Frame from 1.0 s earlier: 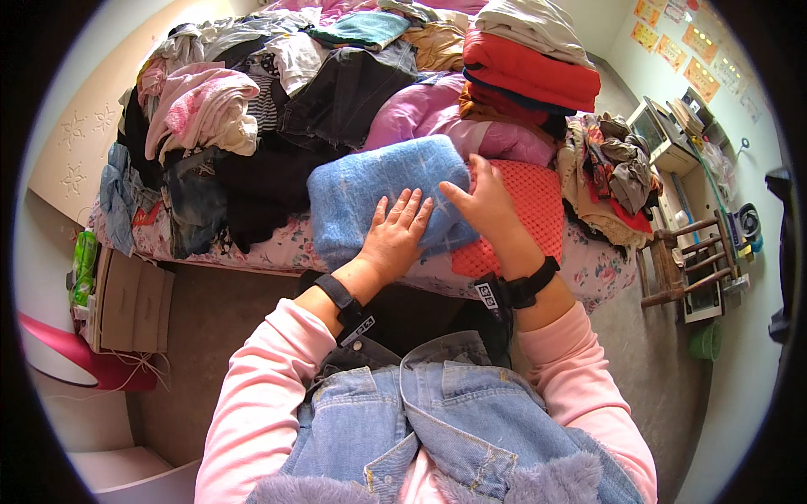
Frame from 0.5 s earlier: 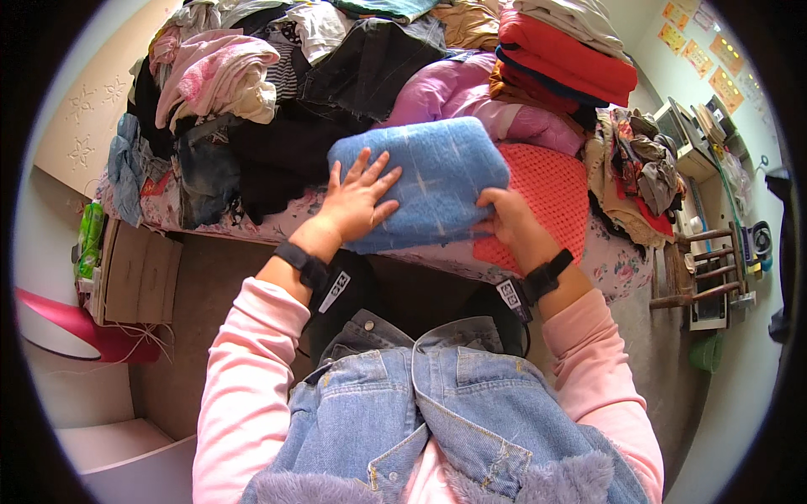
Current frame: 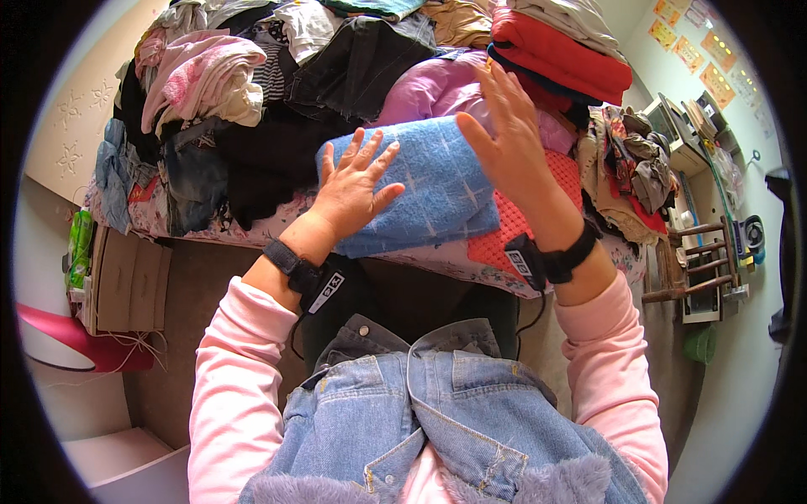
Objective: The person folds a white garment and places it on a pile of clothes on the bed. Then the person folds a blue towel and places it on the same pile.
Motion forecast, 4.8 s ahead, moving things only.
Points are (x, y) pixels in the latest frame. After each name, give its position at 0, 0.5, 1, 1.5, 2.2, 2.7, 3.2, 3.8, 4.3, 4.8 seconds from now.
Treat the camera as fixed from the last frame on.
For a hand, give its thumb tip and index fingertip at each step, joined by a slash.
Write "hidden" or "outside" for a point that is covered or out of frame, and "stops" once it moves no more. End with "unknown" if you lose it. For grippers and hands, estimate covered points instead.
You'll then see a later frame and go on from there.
folded blue towel: (410, 185) (408, 188) (405, 186) (398, 189) (404, 185) (429, 164) (438, 186) (433, 183) (491, 142) (405, 186)
right hand: (456, 126)/(482, 70) (452, 171)/(462, 140) (426, 168)/(436, 129) (426, 190)/(433, 148) (464, 169)/(450, 180) (518, 168)/(491, 159) (503, 194)/(487, 194) (491, 203)/(467, 192) (583, 166)/(557, 150) (477, 187)/(463, 186)

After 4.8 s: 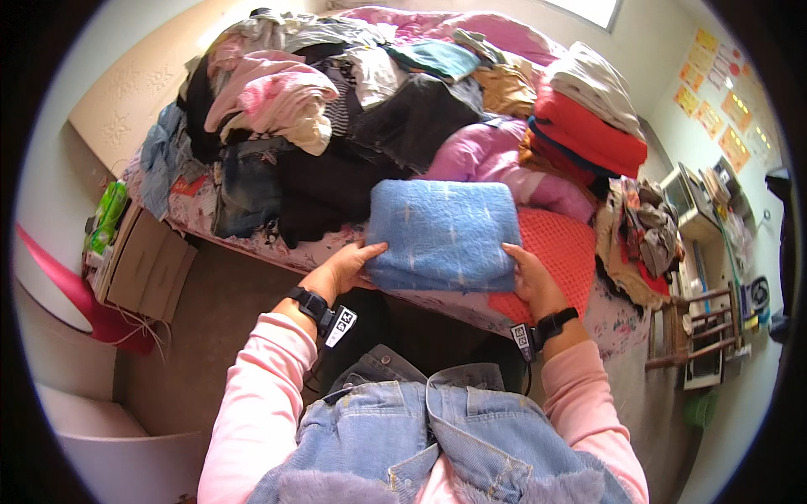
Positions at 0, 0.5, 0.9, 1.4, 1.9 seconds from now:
folded blue towel: (443, 236) (448, 233) (446, 234) (421, 232) (438, 228)
left hand: (389, 244)/(386, 235) (397, 245)/(395, 244) (383, 239)/(393, 243) (348, 242)/(373, 235) (379, 236)/(395, 221)

